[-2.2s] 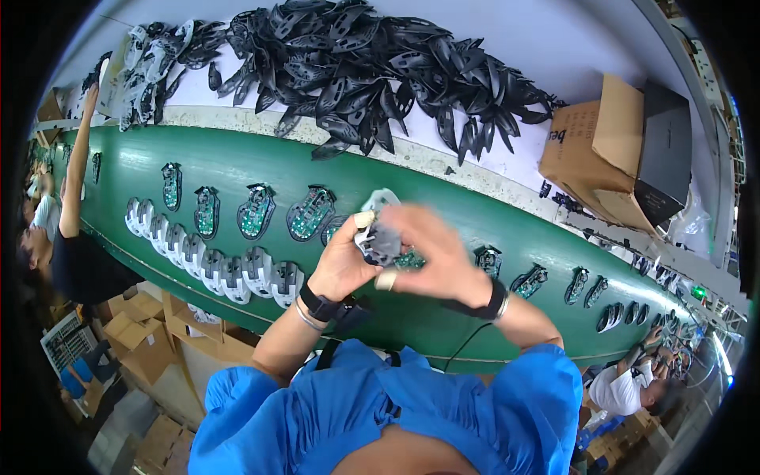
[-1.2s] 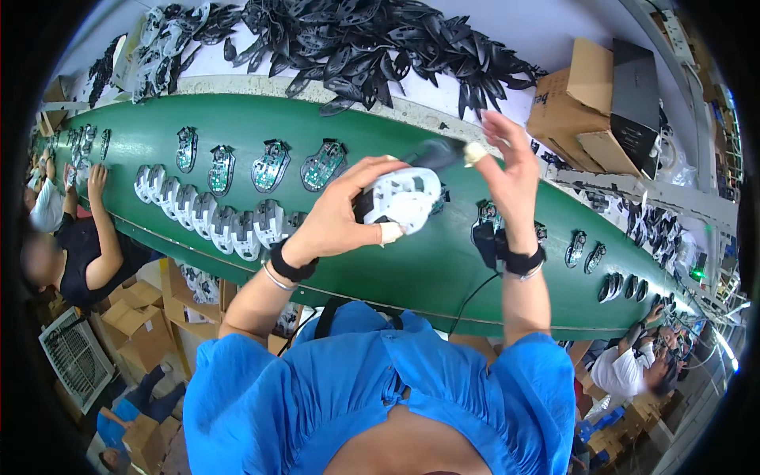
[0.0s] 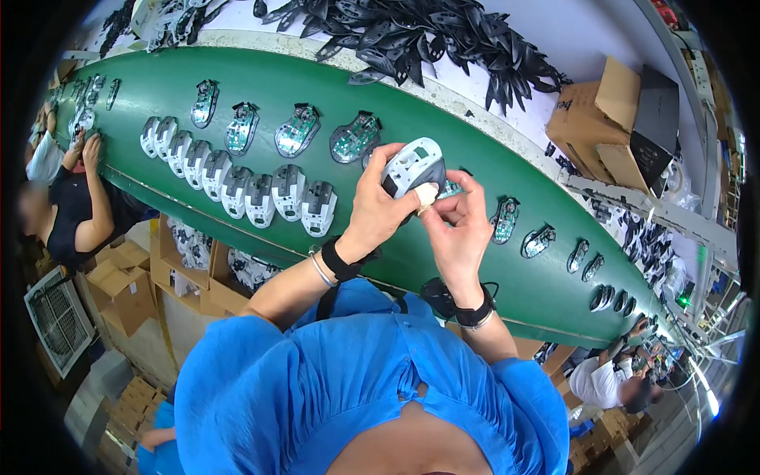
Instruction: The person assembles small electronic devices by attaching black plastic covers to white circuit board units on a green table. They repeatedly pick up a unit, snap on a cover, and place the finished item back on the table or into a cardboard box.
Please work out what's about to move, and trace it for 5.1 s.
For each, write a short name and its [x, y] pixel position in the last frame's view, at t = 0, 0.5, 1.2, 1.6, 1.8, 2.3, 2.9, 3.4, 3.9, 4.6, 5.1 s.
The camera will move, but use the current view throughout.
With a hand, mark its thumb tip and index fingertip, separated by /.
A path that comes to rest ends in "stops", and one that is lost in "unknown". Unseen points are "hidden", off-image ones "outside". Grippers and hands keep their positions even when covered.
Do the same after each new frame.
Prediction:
white and grey mouse shell: [412, 167] [424, 206] [396, 237] [361, 264] [368, 221] [530, 252] [570, 279] hidden hidden hidden hidden
black plastic side cover: [427, 180] [431, 229] [397, 248] [361, 273] hidden hidden hidden hidden hidden hidden hidden
large cardboard box of bagged parts: [171, 450] [171, 450] [171, 450] [171, 450] [171, 450] [171, 450] [171, 450] [171, 450] [171, 450] [266, 459] [265, 460]
left hand: [429, 190]/[407, 149] [434, 238]/[428, 165] [402, 274]/[383, 233] [372, 293]/[357, 260] [345, 272]/[315, 235] [343, 269]/[334, 242] [434, 348]/[437, 318] outside outside [267, 449]/[272, 446] [276, 448]/[281, 446]
right hand: [423, 209]/[449, 173] [439, 235]/[442, 163] [404, 261]/[381, 219] [369, 280]/[346, 253] [378, 237]/[367, 205] [523, 255]/[529, 253] [565, 277]/[575, 282] [533, 234]/[545, 225] [380, 292]/[373, 274] [279, 446]/[277, 457] [263, 463]/[252, 463]

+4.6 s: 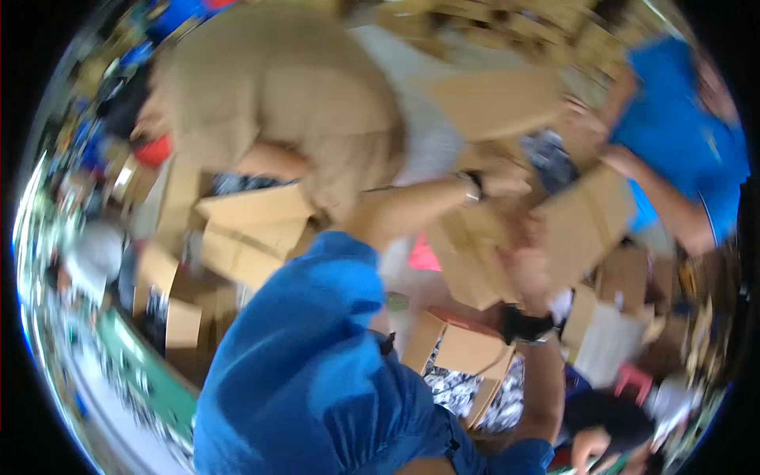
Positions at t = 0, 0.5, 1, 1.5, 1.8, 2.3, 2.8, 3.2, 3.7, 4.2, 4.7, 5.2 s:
large cardboard box of bagged parts: [528, 196] [531, 195] [533, 219] [570, 228] [555, 231] [512, 212] [516, 212] [512, 221] stops
clear plastic bag of dark parts: hidden hidden hidden hidden hidden hidden [545, 229] [519, 223] [493, 236] hidden hidden hidden
left hand: [517, 188]/[507, 181] [498, 186]/[489, 182] [519, 216]/[518, 190] [510, 223]/[522, 212] [442, 270]/[442, 264] [398, 272]/[399, 267] [427, 268]/[443, 253] [493, 237]/[514, 207] [465, 200]/[496, 197] [508, 225]/[519, 227] [508, 213]/[529, 187] [439, 203]/[415, 174]
right hand: [489, 249]/[502, 216] [538, 248]/[562, 254] [544, 373]/[550, 369] [601, 362]/[605, 361] [549, 287]/[557, 261] [503, 221]/[503, 203] [575, 216]/[574, 209] [544, 229]/[548, 217] [513, 388]/[527, 380] [399, 438]/[407, 436] [355, 455]/[359, 453] [388, 444]/[390, 442]

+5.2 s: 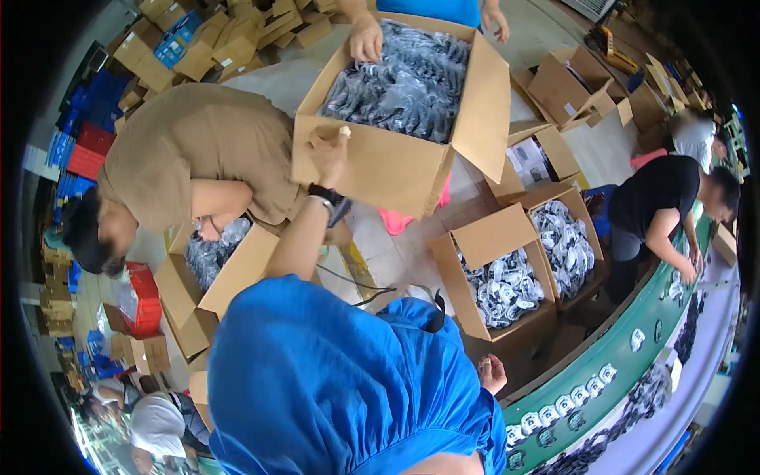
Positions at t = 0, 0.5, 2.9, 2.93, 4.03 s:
white and grey mouse shell: hidden hidden [429, 461] [429, 461] [445, 441]
left hand: [341, 128]/[316, 129] [355, 103]/[321, 76] [413, 459]/[430, 467] [413, 458]/[430, 464] [436, 433]/[454, 445]
right hand: [487, 359]/[487, 356] [473, 360]/[476, 357] outside outside outside

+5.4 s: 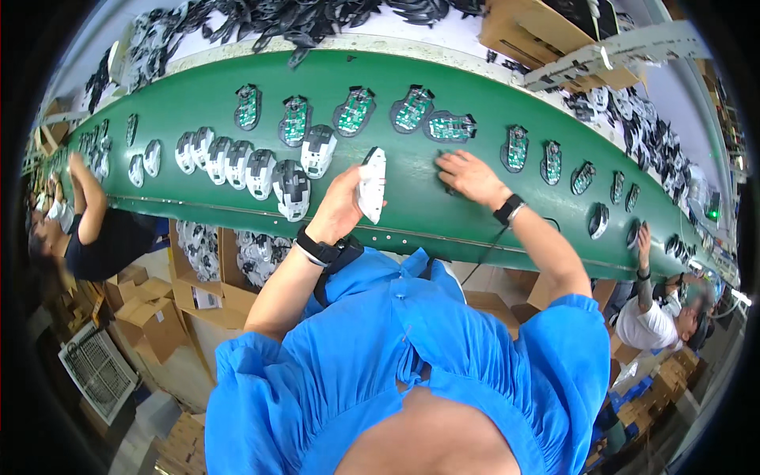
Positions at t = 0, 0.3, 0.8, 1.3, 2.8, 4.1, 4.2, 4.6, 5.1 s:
white and grey mouse shell: [372, 184] [365, 165] [365, 150] [377, 137] [313, 95] [336, 108] [335, 108] [344, 136] [385, 152]
black plastic side cover: [448, 172] [437, 143] [392, 156] [403, 131] hidden [320, 128] [319, 130] [315, 158] hidden
black plastic side cover: hidden hidden hidden hidden [383, 7] [352, 110] [351, 112] [359, 152] [389, 168]
left hand: [366, 168]/[376, 164] [363, 151]/[357, 135] [361, 131]/[363, 116] [394, 187]/[369, 123] [310, 93]/[328, 86] [351, 119]/[334, 99] [350, 122]/[334, 99] [358, 166]/[344, 110] [384, 192]/[369, 140]
right hand: [453, 179]/[444, 172] [439, 154]/[440, 150] [402, 165]/[404, 152] [393, 155]/[393, 141] [392, 10]/[387, 8] [360, 135]/[371, 88] [360, 139]/[369, 88] [364, 159]/[350, 93] [390, 170]/[381, 123]

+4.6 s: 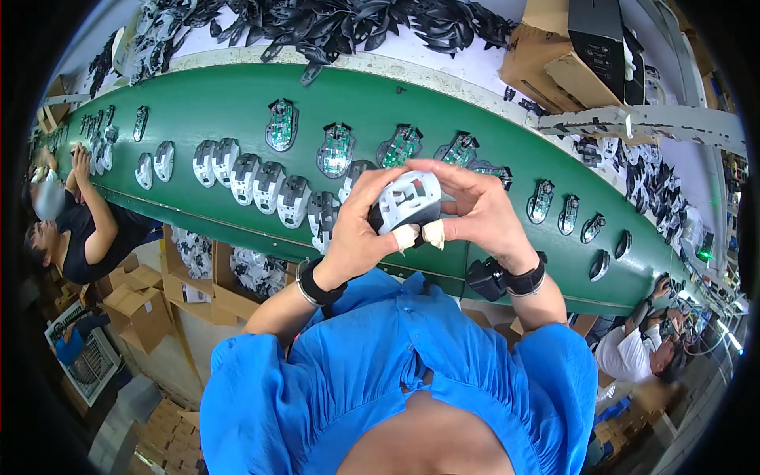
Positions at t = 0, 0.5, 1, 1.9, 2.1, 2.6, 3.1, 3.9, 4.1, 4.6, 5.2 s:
white and grey mouse shell: [407, 202] [429, 206] [549, 242] hidden hidden hidden hidden hidden hidden hidden hidden
white and grey mouse shell: [355, 179] [355, 179] [355, 179] [367, 183] [375, 186] [353, 181] [364, 199] [375, 177] [377, 168] [390, 282] [335, 141]
black plastic side cover: hidden hidden hidden [433, 113] [435, 130] [422, 138] [396, 188] [410, 166] [410, 154] [412, 303] [350, 168]
left hand: [415, 231]/[405, 169] [422, 242]/[411, 187] [405, 246]/[396, 193] [369, 209]/[340, 179] [377, 210]/[358, 182] [348, 168]/[358, 159] [352, 166]/[369, 156] [396, 224]/[384, 172] [395, 219]/[387, 181] [385, 327]/[394, 271] [329, 138]/[354, 131]
right hand: [427, 230]/[416, 157] [434, 226]/[428, 176] [536, 245]/[546, 247] [445, 98]/[440, 98] [445, 113]/[448, 101] [427, 137]/[435, 102] [403, 191]/[414, 132] [401, 188]/[401, 157] [397, 194]/[399, 162] [424, 317]/[408, 237] [361, 100]/[360, 67]

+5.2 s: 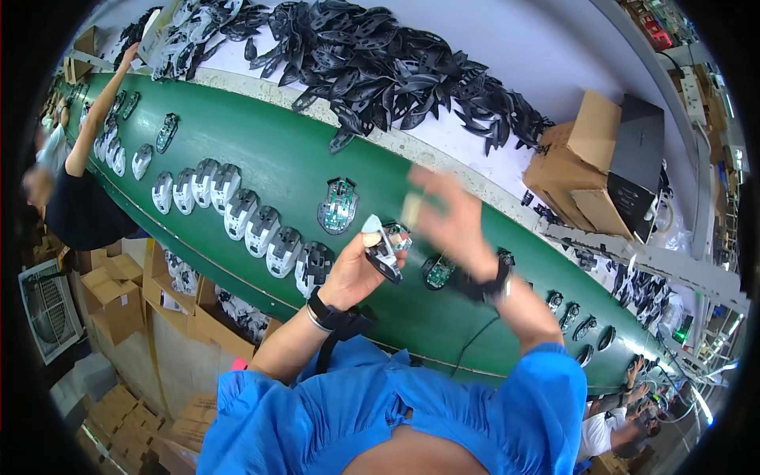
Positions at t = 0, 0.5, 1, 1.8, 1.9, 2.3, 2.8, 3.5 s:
white and grey mouse shell: [381, 248] [375, 241] [422, 277] [415, 293] [413, 283] [426, 310] [526, 371] hidden
black plastic side cover: hidden [463, 121] [430, 281] [419, 312] [415, 302] [425, 324] hidden hidden
white and grey mouse shell: [313, 268] [313, 268] [313, 268] [313, 268] [313, 268] [313, 268] [313, 268] [328, 282]
left hand: [370, 234]/[393, 229] [372, 232]/[387, 225] [409, 237]/[442, 247] [419, 314]/[422, 261] [422, 305]/[424, 257] [417, 342]/[412, 300] [375, 307]/[352, 263] [332, 307]/[316, 264]
right hand: [412, 209]/[419, 174] [467, 132]/[466, 125] [456, 303]/[447, 285] [433, 315]/[432, 259] [435, 300]/[430, 255] [426, 336]/[422, 297] [518, 371]/[524, 373] [473, 131]/[473, 124]

